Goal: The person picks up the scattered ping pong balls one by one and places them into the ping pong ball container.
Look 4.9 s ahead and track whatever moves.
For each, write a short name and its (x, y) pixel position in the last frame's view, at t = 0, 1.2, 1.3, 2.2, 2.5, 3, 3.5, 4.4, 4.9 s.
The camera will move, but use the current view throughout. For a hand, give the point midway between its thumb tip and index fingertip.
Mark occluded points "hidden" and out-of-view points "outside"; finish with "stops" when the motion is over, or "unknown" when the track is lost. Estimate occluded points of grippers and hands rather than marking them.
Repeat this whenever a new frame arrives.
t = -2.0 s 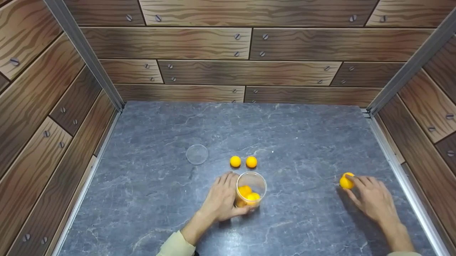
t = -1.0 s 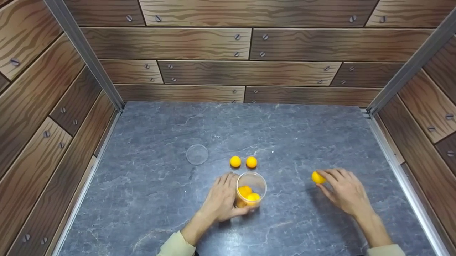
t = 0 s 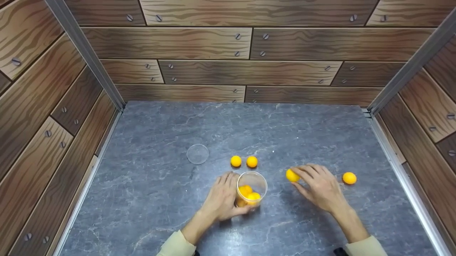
orange ping pong ball: (293, 176) (263, 181) (261, 182) (254, 180) (253, 188) stops
right hand: (295, 178) (267, 184) (266, 184) (258, 184) (258, 183) (264, 182) (278, 180) (306, 174) (321, 173)

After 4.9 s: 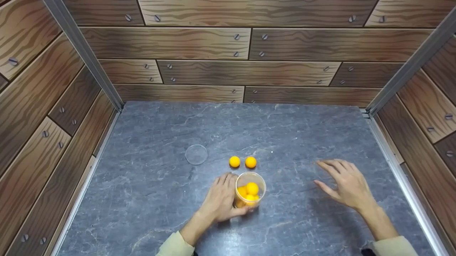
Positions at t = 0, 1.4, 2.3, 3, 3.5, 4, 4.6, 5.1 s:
orange ping pong ball: (348, 179) (348, 179) (348, 179) (348, 179) (348, 179) (348, 180) (345, 181) (337, 181)
right hand: (320, 173) (342, 177) (347, 178) (346, 180) (346, 180) (348, 182) (346, 183) (339, 183)

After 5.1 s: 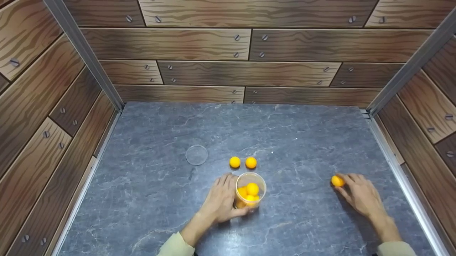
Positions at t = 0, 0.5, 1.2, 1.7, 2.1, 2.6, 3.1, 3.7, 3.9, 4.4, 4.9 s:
orange ping pong ball: (338, 181) (330, 181) (321, 179) (314, 178) (309, 178) (302, 178) (290, 176) (280, 175) (277, 175) (271, 173) (262, 175)
right hand: (339, 183) (332, 182) (323, 181) (317, 181) (312, 180) (304, 181) (293, 179) (283, 178) (280, 177) (274, 176) (266, 177)

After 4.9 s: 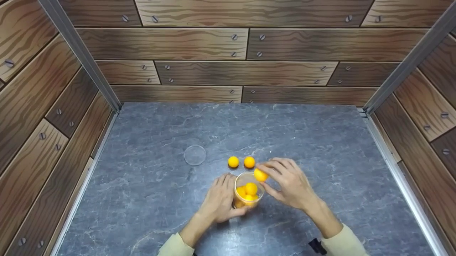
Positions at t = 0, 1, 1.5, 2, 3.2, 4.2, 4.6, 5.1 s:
orange ping pong ball: (261, 174) (247, 184) (241, 191) stops
left hand: (250, 194) (251, 193) (250, 193) (250, 194) (250, 194) (234, 184) (232, 176) (235, 170)
right hand: (265, 177) (251, 186) (250, 185) (253, 184) (255, 189) stops

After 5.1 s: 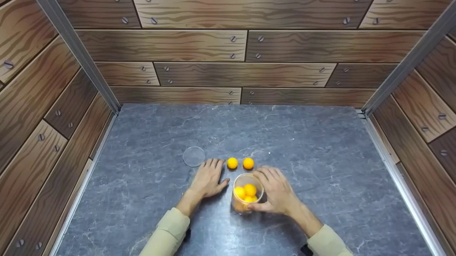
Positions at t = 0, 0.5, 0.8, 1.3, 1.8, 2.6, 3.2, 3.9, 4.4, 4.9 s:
left hand: (234, 172) (238, 168) (240, 165) (240, 164) (240, 164) (236, 165) (233, 167) (233, 169) (234, 169) (242, 172)

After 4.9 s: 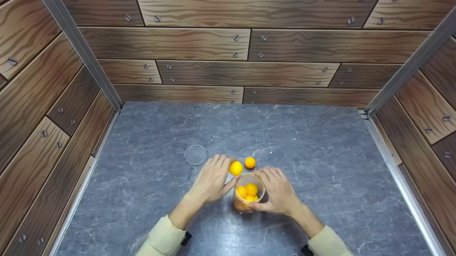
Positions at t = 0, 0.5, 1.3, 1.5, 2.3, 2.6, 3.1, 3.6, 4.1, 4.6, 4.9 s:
orange ping pong ball: (235, 168) (243, 173) (251, 181) (253, 182) (255, 193) stops
left hand: (243, 171) (250, 175) (259, 181) (261, 183) (262, 185) (259, 183) (249, 174) (245, 169) (244, 167) (246, 165) (249, 165)

